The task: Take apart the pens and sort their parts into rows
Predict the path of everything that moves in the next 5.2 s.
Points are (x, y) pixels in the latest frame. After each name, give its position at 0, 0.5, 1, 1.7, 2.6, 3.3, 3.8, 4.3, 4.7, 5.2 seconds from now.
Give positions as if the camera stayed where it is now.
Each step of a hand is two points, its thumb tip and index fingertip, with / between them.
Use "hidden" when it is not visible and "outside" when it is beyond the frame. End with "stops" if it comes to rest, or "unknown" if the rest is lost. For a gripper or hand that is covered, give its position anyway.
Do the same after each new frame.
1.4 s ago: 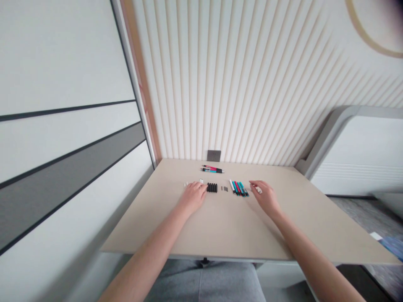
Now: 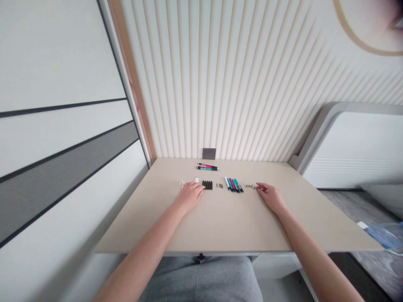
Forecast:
teal pen barrel: (206, 169) (206, 169) (206, 169) (207, 168) (208, 187) (207, 183) stops
black pen grip section: (215, 169) (215, 169) (215, 169) (213, 170) (217, 187) (218, 184) (220, 184) stops
left hand: (202, 192)/(206, 189) (202, 192)/(206, 190) (201, 192)/(206, 190) (200, 193)/(206, 189) (202, 188)/(201, 190) (197, 185)/(199, 183) stops
right hand: (260, 190)/(256, 185) (262, 186)/(258, 181) (218, 171)/(215, 170) (218, 170)/(217, 171) (222, 187)/(219, 187) (225, 185)/(221, 184) (225, 184)/(222, 183) (227, 183)/(225, 192) stops

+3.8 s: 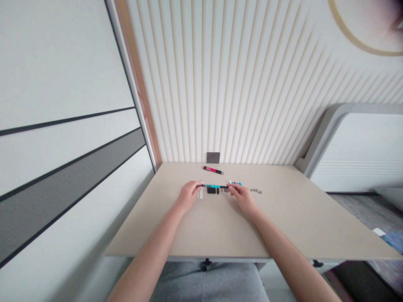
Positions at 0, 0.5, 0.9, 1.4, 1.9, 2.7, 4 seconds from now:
silver pen tip: (230, 187) (231, 188) (231, 188) (232, 188) (231, 187) (231, 186) (264, 191)
right hand: (230, 187)/(226, 187) (231, 186)/(230, 196) (232, 186)/(231, 194) (232, 187)/(232, 194) (230, 188)/(229, 186) (230, 188)/(228, 184) (265, 192)/(264, 192)

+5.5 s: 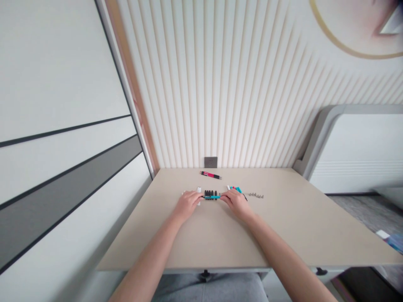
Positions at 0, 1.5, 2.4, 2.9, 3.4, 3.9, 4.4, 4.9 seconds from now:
teal pen barrel: (212, 197) (211, 196) (211, 198) (210, 196) (208, 192) (201, 186) (206, 192) (210, 200)
black pen grip section: (224, 197) (223, 197) (224, 199) (226, 196) (226, 197) (221, 210) stops
thin white ink refill: hidden hidden hidden (219, 195) (219, 194) (210, 211) stops
left hand: (202, 198)/(204, 197) (201, 196)/(203, 196) (202, 197)/(203, 197) (199, 195)/(199, 203) (197, 193)/(200, 191) (193, 190)/(194, 188) (197, 194)/(200, 192) (204, 199)/(204, 200)
right hand: (221, 198)/(220, 199) (222, 198)/(218, 198) (222, 199)/(220, 197) (224, 196)/(221, 195) (225, 197)/(219, 195) (220, 210)/(215, 212) (218, 212)/(213, 210) (218, 204)/(214, 199)

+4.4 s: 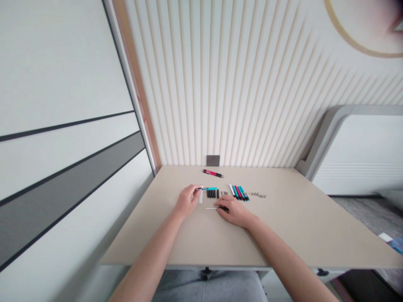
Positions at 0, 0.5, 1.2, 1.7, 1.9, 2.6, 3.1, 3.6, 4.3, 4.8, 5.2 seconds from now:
teal pen barrel: (208, 189) (212, 197) (213, 197) (214, 196) (214, 195) (214, 194) (212, 193) (206, 185) (194, 177) (195, 178) (193, 175)
left hand: (200, 191)/(202, 190) (206, 196)/(206, 197) (206, 195)/(206, 200) (206, 195)/(205, 200) (206, 195)/(205, 200) (205, 194)/(208, 193) (204, 193)/(206, 193) (199, 188)/(201, 187) (188, 182)/(189, 182) (190, 183)/(190, 181) (186, 182)/(187, 180)
right hand: (220, 209)/(215, 207) (220, 201)/(216, 197) (221, 201)/(215, 198) (222, 199)/(217, 196) (222, 198)/(218, 196) (223, 197)/(220, 198) (222, 197)/(221, 199) (230, 191)/(228, 192) (222, 202)/(221, 202) (222, 201)/(219, 202) (217, 196)/(212, 198)

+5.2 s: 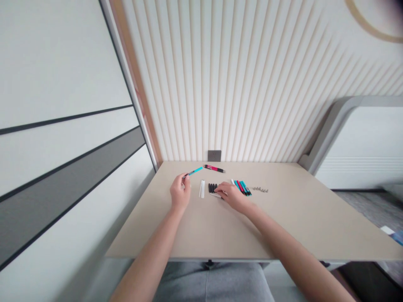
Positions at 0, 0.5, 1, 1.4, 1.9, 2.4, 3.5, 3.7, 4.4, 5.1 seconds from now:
teal pen barrel: (195, 171) (190, 169) (190, 170) (191, 170) (203, 186) (208, 189) (250, 189) stops
left hand: (187, 177)/(188, 176) (184, 177)/(184, 175) (184, 177)/(185, 175) (185, 177)/(186, 175) (205, 188)/(203, 189) (208, 190)/(208, 188) (214, 200)/(215, 202) stops
right hand: (218, 192)/(213, 194) (195, 191)/(187, 190) (194, 190)/(187, 189) (195, 189)/(190, 184) (204, 196)/(203, 196) (207, 192)/(203, 184) (252, 192)/(250, 191) (251, 193)/(249, 192) (250, 194)/(247, 188) (229, 203)/(225, 201)

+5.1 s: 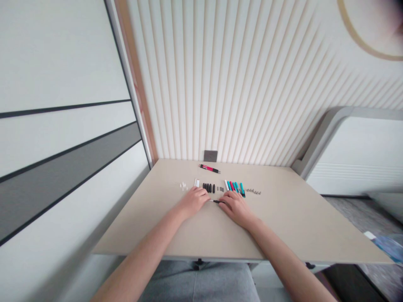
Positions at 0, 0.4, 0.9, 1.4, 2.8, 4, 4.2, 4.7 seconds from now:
thin white ink refill: (211, 200) (209, 194) (213, 201) (214, 198) (198, 186) stops
left hand: (209, 201)/(210, 202) (203, 193)/(204, 195) (207, 198)/(209, 200) (207, 199)/(210, 199) (196, 192)/(196, 194) stops
right hand: (222, 205)/(219, 202) (227, 201)/(224, 200) (225, 203)/(221, 200) (225, 201)/(221, 200) (231, 193)/(225, 190) (221, 191)/(218, 190) (219, 191)/(217, 188) (217, 190)/(214, 188)

